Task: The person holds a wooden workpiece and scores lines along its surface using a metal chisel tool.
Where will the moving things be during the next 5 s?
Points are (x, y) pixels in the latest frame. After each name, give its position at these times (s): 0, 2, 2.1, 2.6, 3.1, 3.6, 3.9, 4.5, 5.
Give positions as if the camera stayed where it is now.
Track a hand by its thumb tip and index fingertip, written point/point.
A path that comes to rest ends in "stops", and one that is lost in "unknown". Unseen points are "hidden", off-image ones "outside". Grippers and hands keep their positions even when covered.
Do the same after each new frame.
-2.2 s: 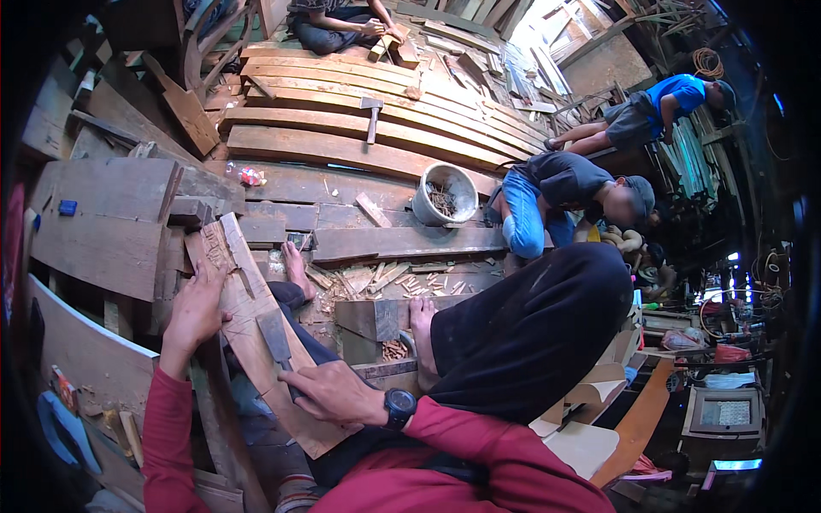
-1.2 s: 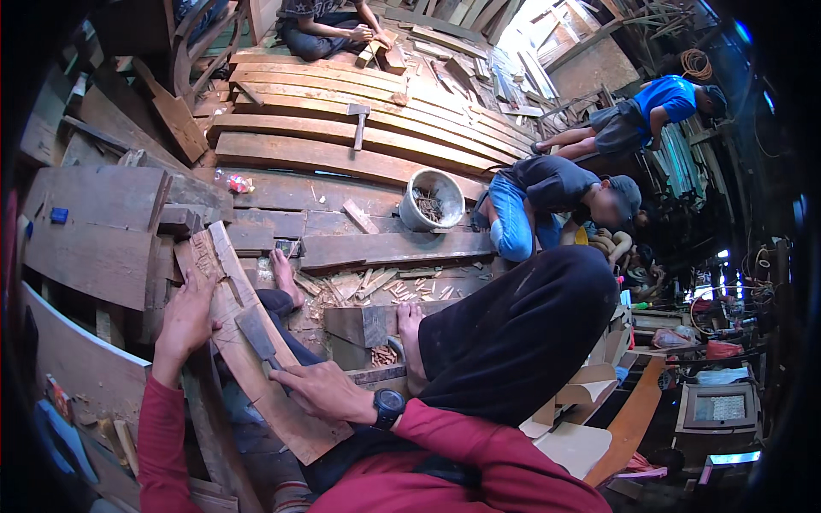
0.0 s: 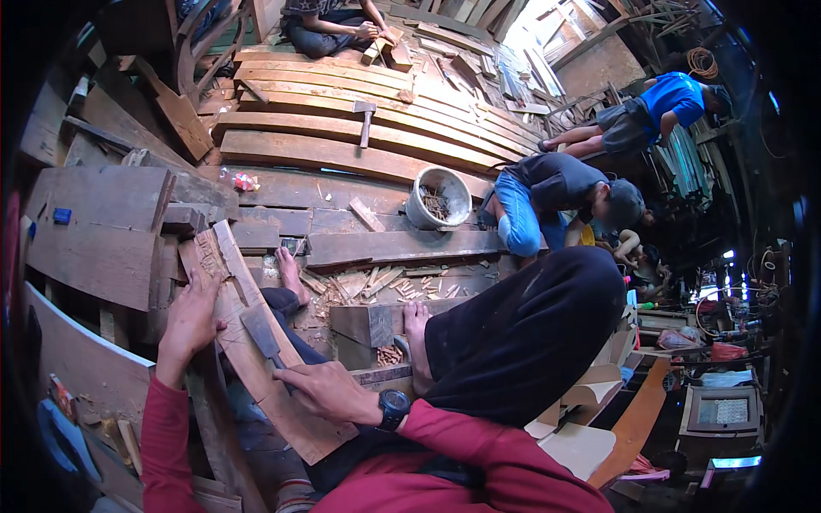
wide metal chisel: (268, 348) (283, 333) (291, 346) (294, 344) (289, 341) (288, 343) (287, 343) (291, 375) (280, 378)
notched curved wooden workpiece: (257, 346) (273, 341) stops
left hand: (220, 329)/(214, 272) (235, 291)/(240, 263) (221, 304)/(224, 263) (224, 311)/(226, 262) (224, 314)/(226, 264) (225, 312)/(226, 263) (223, 309)/(225, 263) stops
right hand: (297, 393)/(279, 373) (321, 375)/(296, 361) (324, 380)/(299, 368) (319, 373)/(295, 364) (320, 376)/(299, 369) (320, 379)/(298, 372) (322, 383)/(299, 373) (327, 412)/(303, 405) (318, 419)/(293, 411)

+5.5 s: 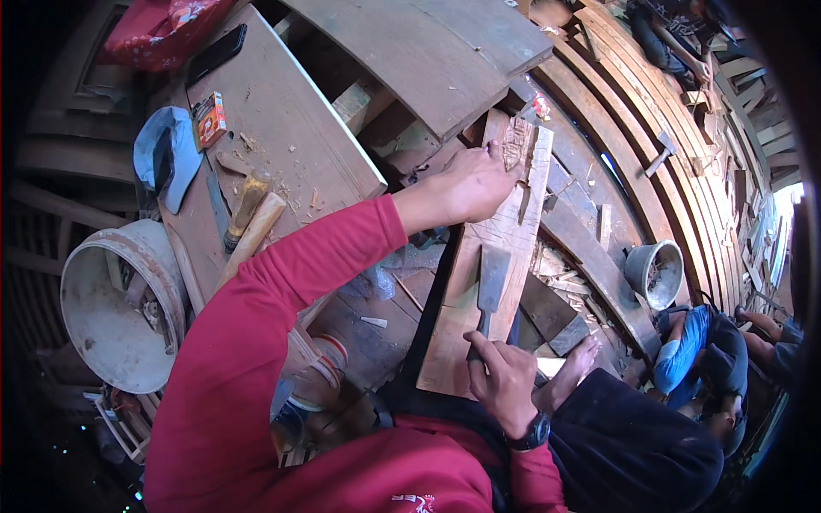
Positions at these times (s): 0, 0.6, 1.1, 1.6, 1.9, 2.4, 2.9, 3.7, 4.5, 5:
wide metal chisel: (489, 300) (496, 286) (496, 281) (505, 278) (509, 288) (485, 313) (469, 315) (477, 290) (496, 271) (508, 265)
notched curved wooden workpiece: (493, 256) (490, 253) (485, 255) (487, 253) (488, 256) (492, 253) (489, 254) (473, 246) stops
left hand: (484, 185)/(518, 156) (489, 181)/(517, 156) (487, 178)/(511, 153) (491, 175)/(511, 152) (487, 174)/(508, 153) (495, 173)/(509, 161) (494, 173)/(501, 166) (459, 166)/(488, 148) stops
right hand: (478, 355)/(469, 332) (486, 343)/(478, 320) (482, 340)/(479, 314) (497, 338)/(488, 314) (493, 343)/(490, 318) (460, 367)/(458, 348) (452, 376)/(448, 356) (458, 338)/(467, 306) (479, 325)/(487, 290) (493, 324)/(515, 277)

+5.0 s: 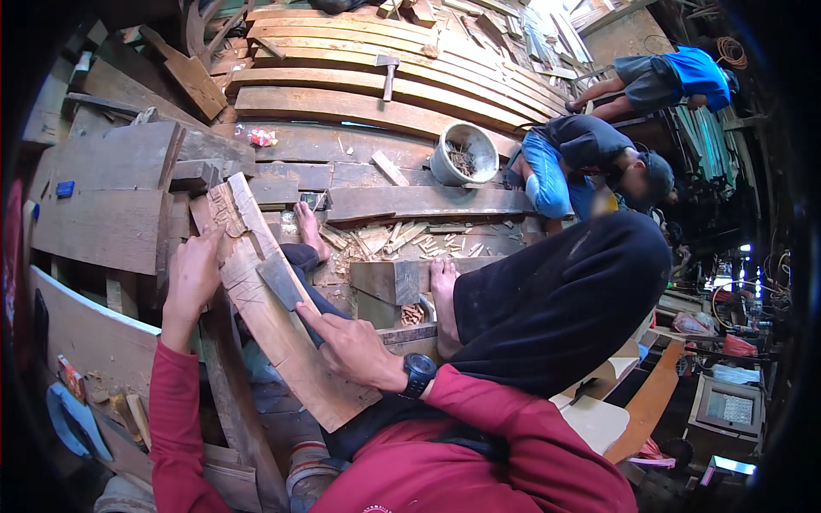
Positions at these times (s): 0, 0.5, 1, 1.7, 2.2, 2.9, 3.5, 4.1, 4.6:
wide metal chisel: (291, 299) (302, 301) (298, 302) (301, 317) (296, 303) (297, 313) (294, 302) (301, 302) (317, 303)
right hand: (329, 345)/(303, 302) (322, 347)/(300, 313) (323, 354)/(298, 322) (320, 364)/(300, 343) (326, 351)/(303, 331) (323, 358)/(304, 340) (326, 352)/(302, 332) (323, 348)/(303, 308) (327, 336)/(314, 317)

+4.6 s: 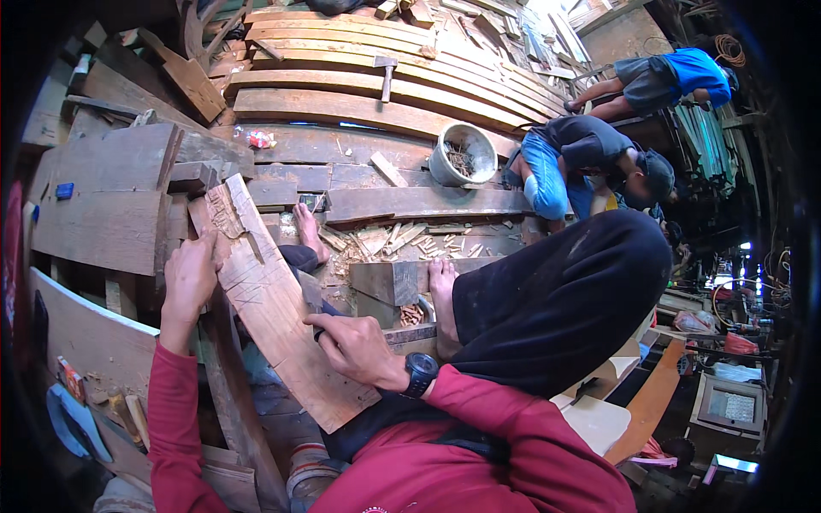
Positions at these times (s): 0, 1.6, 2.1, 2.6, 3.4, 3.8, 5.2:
wide metal chisel: (314, 303) (285, 324) (292, 330) (290, 329) (286, 318) (283, 307) (285, 328)
right hand: (325, 336)/(311, 317) (316, 369)/(290, 343) (317, 371)/(295, 350) (316, 374)/(296, 354) (315, 367)/(291, 339) (315, 361)/(293, 332) (318, 374)/(290, 350)

